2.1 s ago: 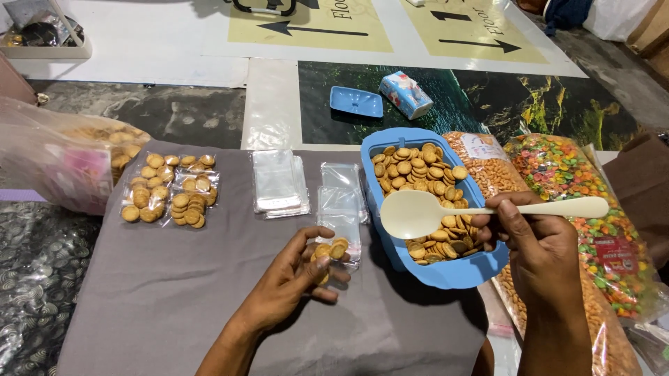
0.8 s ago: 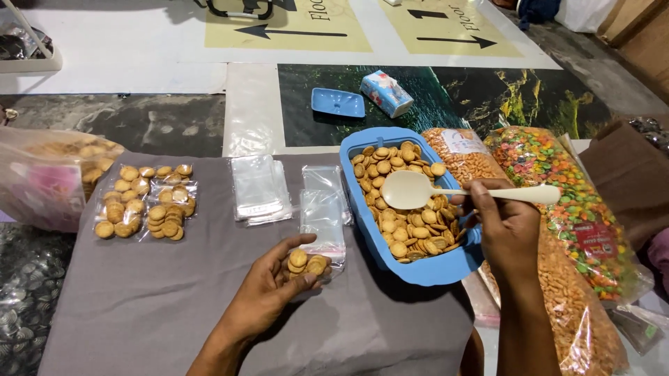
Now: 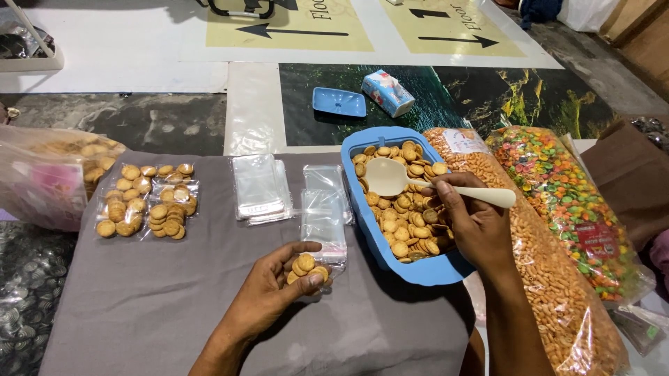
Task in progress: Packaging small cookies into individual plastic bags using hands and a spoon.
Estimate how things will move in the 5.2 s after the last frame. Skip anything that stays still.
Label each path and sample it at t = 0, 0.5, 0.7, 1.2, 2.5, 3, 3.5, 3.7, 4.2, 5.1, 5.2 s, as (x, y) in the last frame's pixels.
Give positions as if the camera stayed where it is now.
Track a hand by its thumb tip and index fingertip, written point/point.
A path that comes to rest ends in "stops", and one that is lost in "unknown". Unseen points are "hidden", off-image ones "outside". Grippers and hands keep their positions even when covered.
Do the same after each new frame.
cream plastic spoon: (423, 184) (427, 188) (417, 187) (412, 190) (451, 194) (426, 213) (417, 225) (417, 226) (460, 196) (454, 236) (449, 239)
small clear bag of cookies: (308, 273) (308, 274) (308, 276) (308, 277) (307, 281) (311, 291) (310, 291) (310, 290) (310, 268) (292, 258) (292, 257)
left hand: (318, 280)/(321, 250) (321, 281)/(324, 253) (319, 281)/(324, 253) (318, 281)/(324, 254) (323, 292)/(329, 253) (326, 308)/(337, 257) (326, 311)/(337, 261) (326, 311)/(335, 260) (316, 282)/(324, 247) (306, 268)/(309, 245) (306, 268)/(306, 245)
right hand: (443, 187)/(436, 181) (447, 185)/(439, 185) (434, 191)/(424, 189) (428, 197)/(420, 194) (487, 188)/(475, 185) (460, 202)/(442, 201) (450, 215)/(434, 215) (449, 217)/(433, 216) (494, 196)/(481, 189) (498, 253)/(502, 245) (499, 255)/(502, 249)

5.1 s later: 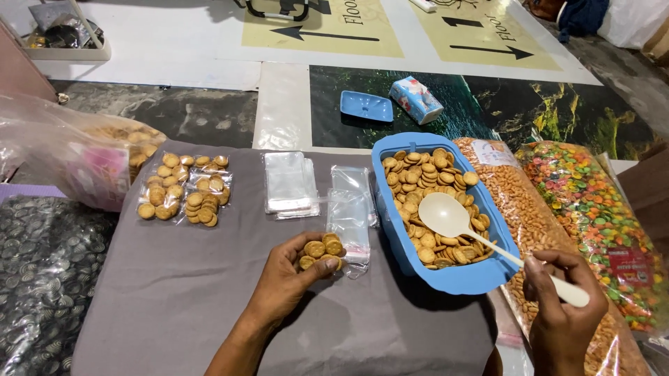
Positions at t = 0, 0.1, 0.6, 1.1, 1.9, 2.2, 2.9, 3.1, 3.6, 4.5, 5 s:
cream plastic spoon: (489, 244) (483, 246) (479, 254) stops
small clear bag of cookies: (322, 253) (321, 252) (308, 248) (303, 248) (305, 252) (303, 256) (308, 253) (306, 253) (305, 258) (305, 250) (294, 257)
left hand: (335, 264)/(338, 242) (335, 264)/(335, 242) (321, 246)/(325, 240) (300, 233)/(312, 231) (302, 239)/(308, 233) (296, 235)/(305, 234) (297, 242)/(298, 225) (295, 238)/(298, 231) (293, 238)/(296, 225) (295, 243)/(294, 219) (294, 246)/(304, 227)
right hand: (531, 267)/(536, 259) (532, 269)/(535, 264) (596, 329)/(578, 336) (311, 242)/(309, 226) (320, 235)/(315, 233) (314, 239)/(311, 227) (323, 232)/(319, 224) (323, 233)/(318, 227) (323, 236)/(316, 225) (339, 245)/(315, 213) (312, 258)/(309, 254)

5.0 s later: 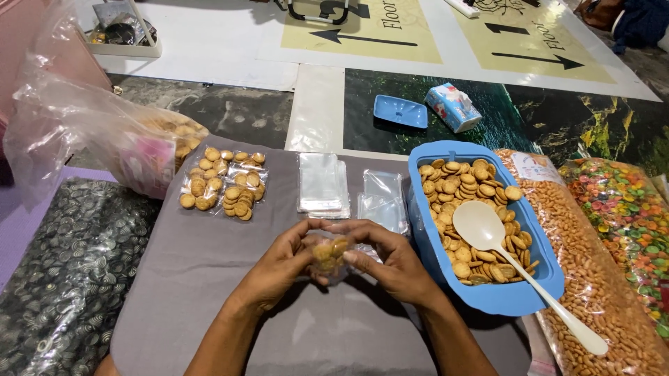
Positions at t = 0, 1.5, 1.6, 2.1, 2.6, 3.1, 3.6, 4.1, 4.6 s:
small clear bag of cookies: (329, 256) (235, 218) (198, 213) (196, 211) (199, 212) (202, 208) stops
left hand: (328, 245)/(337, 227) (230, 229)/(223, 211) (191, 221)/(187, 206) (192, 216)/(173, 203) (191, 217)/(168, 203) (204, 224)/(192, 224) (253, 234)/(242, 231) (368, 280)/(381, 238) (370, 272)/(373, 243)
right hand: (346, 258)/(343, 254) (350, 247)/(356, 218) (350, 248)/(355, 219) (348, 248)/(353, 222) (351, 247)/(354, 224) (351, 246)/(354, 224) (382, 287)/(387, 273) (385, 287)/(383, 273) (393, 283)/(390, 259)

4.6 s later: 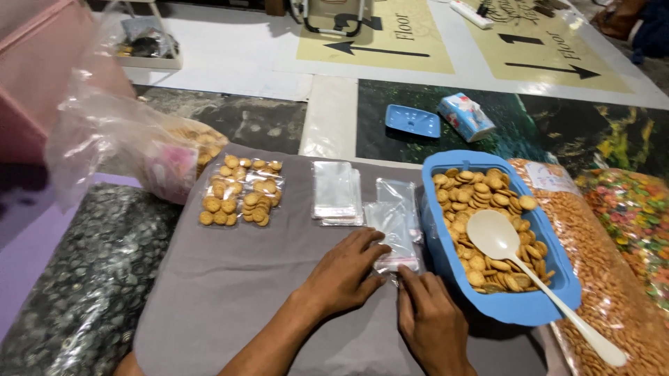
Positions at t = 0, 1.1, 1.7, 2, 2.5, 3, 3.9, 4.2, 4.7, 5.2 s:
cream plastic spoon: (534, 277) (534, 277) (534, 277) (534, 277) (534, 277) (534, 277) (535, 275) (529, 259) (521, 254) (529, 226)
small clear plastic bag: (395, 242) (398, 282) (394, 296) (385, 295) (377, 292) (379, 306) (380, 294) (381, 291) stops
left hand: (382, 279)/(386, 250) (375, 277)/(386, 251) (382, 318)/(407, 269) (386, 281)/(389, 281) (387, 263)/(379, 271) (390, 299)/(387, 296) (387, 274)/(383, 276) (387, 270)/(381, 272) (387, 272)/(378, 271) (387, 267)/(383, 270)
right hand: (405, 290)/(403, 266) (391, 302)/(399, 298) (423, 289)/(437, 270) (411, 283)/(425, 258) (506, 309)/(517, 299) (396, 313)/(406, 306) (591, 354)/(615, 355) outside (586, 291)/(592, 284) (579, 248)/(591, 234)

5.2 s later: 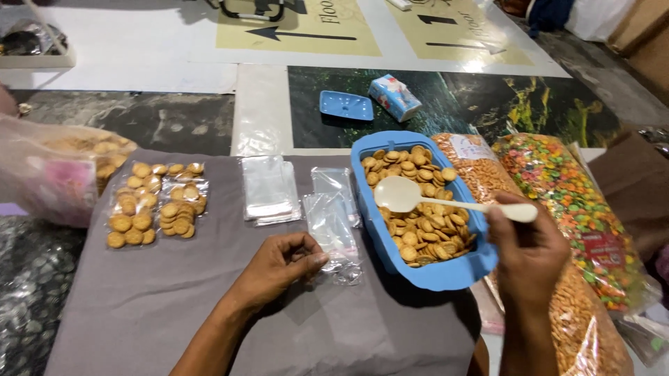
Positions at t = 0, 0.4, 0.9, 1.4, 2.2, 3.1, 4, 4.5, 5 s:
cream plastic spoon: (443, 202) (459, 199) (457, 210) (468, 206) (432, 238) (430, 245) (434, 242) (422, 245) (404, 245)
small clear plastic bag: (322, 282) (323, 284) (324, 286) (326, 279) (327, 285) (335, 289) (341, 295) stops
left hand: (324, 260)/(321, 263) (326, 260)/(322, 264) (327, 261)/(323, 265) (325, 260)/(323, 263) (330, 268)/(328, 274) (334, 281)/(330, 290) (334, 286)/(331, 290) (335, 289)/(334, 289) (336, 290)/(345, 285)
right hand: (491, 214)/(500, 199) (489, 198)/(473, 197) (489, 202)/(474, 205) (509, 199)/(492, 199) (485, 221)/(462, 223) (473, 224)/(451, 227) (479, 221)/(456, 226) (461, 224)/(439, 232) (408, 248)/(409, 237)

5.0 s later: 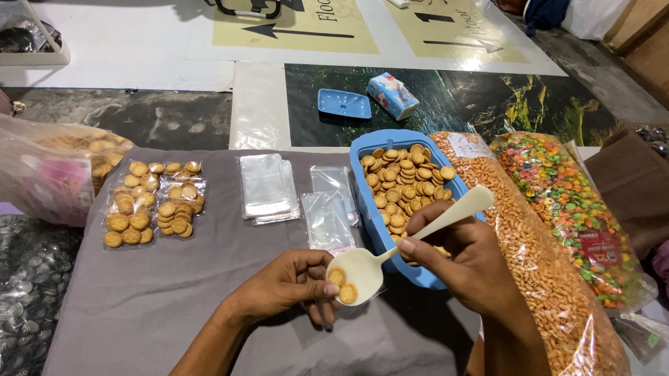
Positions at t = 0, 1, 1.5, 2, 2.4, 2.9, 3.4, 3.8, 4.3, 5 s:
cream plastic spoon: (402, 247) (468, 222) (495, 228) (484, 228) (481, 209) (461, 207) (470, 205) (458, 215) (434, 223) (465, 207)
small clear plastic bag: (343, 292) (334, 274) (337, 272) (336, 271) (336, 271) (336, 270) (335, 271) (337, 273) (338, 276) (330, 253)
left hand: (334, 290)/(343, 285) (335, 293)/(346, 263) (334, 292)/(347, 261) (336, 293)/(347, 259) (336, 293)/(348, 259) (335, 292)/(347, 258) (334, 294)/(346, 258) (334, 296)/(347, 259) (333, 298)/(349, 259) (331, 282)/(339, 233)
right hand: (406, 249)/(407, 238) (466, 221)/(464, 214) (496, 226)/(492, 223) (488, 226)/(477, 224) (478, 207)/(475, 203) (459, 205)/(458, 200) (481, 199)/(473, 198) (468, 209)/(457, 207) (432, 225)/(424, 221) (465, 207)/(463, 199)

